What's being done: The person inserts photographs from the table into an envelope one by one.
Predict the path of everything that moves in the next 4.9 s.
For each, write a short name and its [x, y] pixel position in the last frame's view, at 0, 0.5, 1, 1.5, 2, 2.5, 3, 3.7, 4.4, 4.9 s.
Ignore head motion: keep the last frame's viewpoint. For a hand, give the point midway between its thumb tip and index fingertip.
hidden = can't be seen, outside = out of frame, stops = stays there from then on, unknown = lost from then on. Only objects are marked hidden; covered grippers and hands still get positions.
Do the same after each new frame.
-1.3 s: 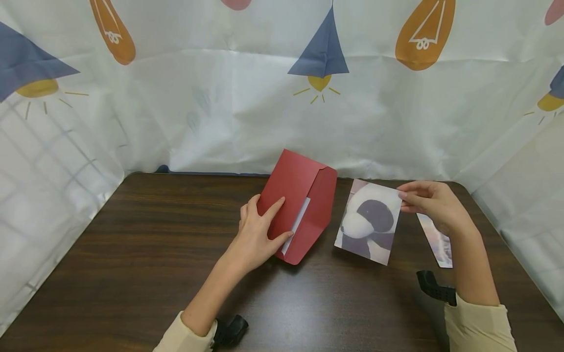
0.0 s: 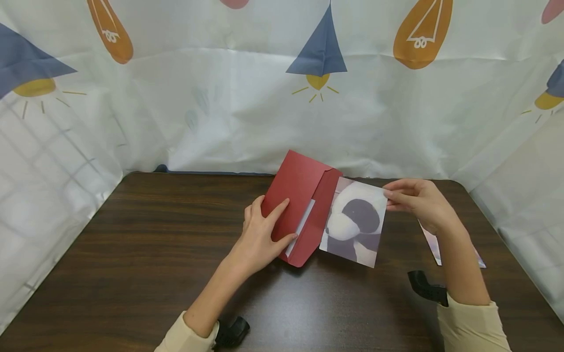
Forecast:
panda photograph: [353, 222] [348, 223] [344, 225] [340, 226] [335, 226] [332, 227] [328, 227] [325, 230] [322, 231] [320, 230]
right hand: [378, 194] [372, 195] [368, 196] [365, 197] [361, 198] [356, 198] [353, 199] [348, 201] [342, 200] [338, 201]

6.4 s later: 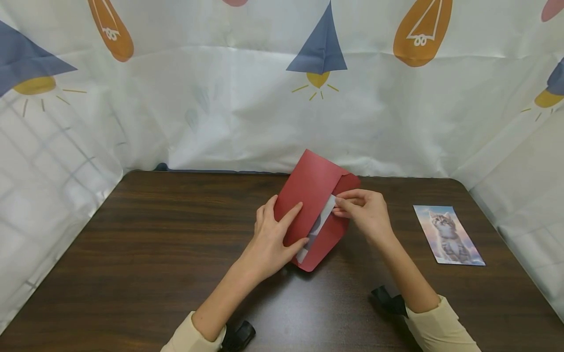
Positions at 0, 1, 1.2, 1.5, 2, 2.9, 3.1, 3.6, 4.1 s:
right hand: [329, 199] [331, 198] [331, 199] [331, 198] [331, 197] [367, 174] [373, 171] [390, 170] [400, 173]

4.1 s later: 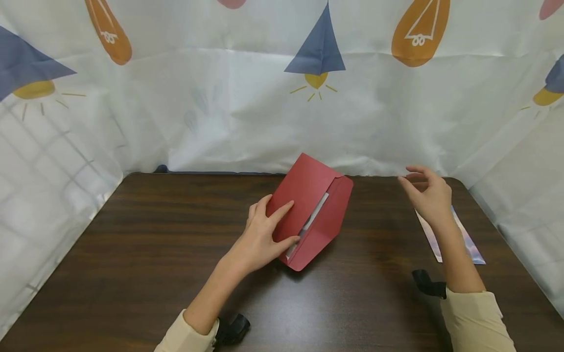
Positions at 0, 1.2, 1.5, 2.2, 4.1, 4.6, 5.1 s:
red envelope: [309, 209] [313, 212] [313, 213] [314, 213] [318, 216] stops
right hand: [399, 173] [414, 186] [418, 189] [436, 198] [453, 210] [451, 206] [455, 205]

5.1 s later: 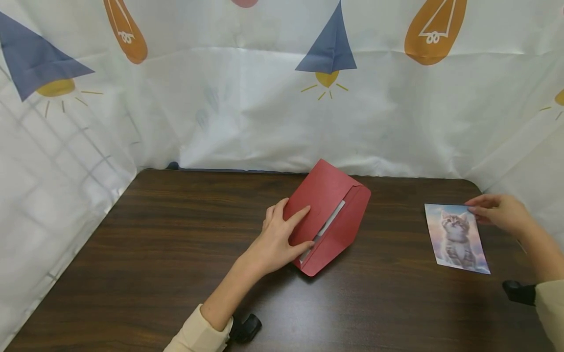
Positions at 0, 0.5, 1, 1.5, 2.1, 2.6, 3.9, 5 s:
kitten photograph: [457, 238] [456, 237] [451, 236] [443, 235] [434, 232] [424, 228] [408, 225] [397, 228]
right hand: [469, 208] [471, 206] [470, 205] [464, 205] [458, 203] [449, 203] [435, 201] [425, 201]

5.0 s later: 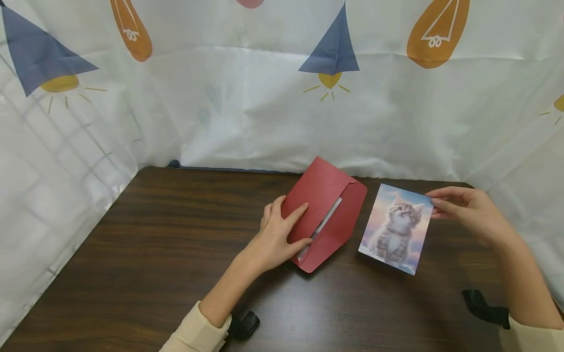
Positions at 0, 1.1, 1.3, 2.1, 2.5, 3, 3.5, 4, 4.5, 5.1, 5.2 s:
red envelope: [323, 212] [322, 211] [322, 210] [320, 208] [319, 207] [318, 205] stops
kitten photograph: [397, 229] [381, 231] [377, 233] [366, 237] [360, 239] [353, 238] [342, 236] [336, 233] [333, 233] [330, 233] [329, 233]
right hand: [425, 203] [408, 202] [403, 202] [388, 202] [381, 203] [373, 203] [364, 203] [360, 203] [357, 202] [351, 201] [350, 202]

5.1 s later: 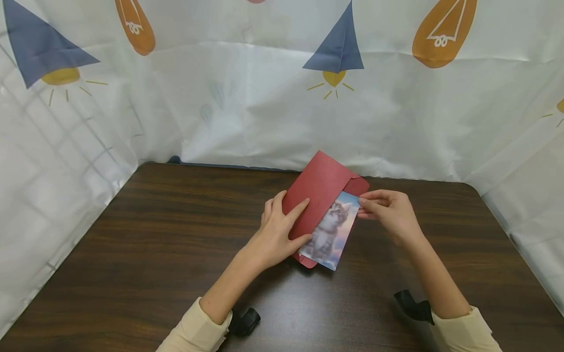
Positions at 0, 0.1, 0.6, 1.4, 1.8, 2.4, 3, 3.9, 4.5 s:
kitten photograph: [331, 232] [330, 232] [328, 231] [325, 230] [323, 228] stops
right hand: [353, 200] [352, 201] [348, 202] [342, 200] [339, 198] [337, 197] stops

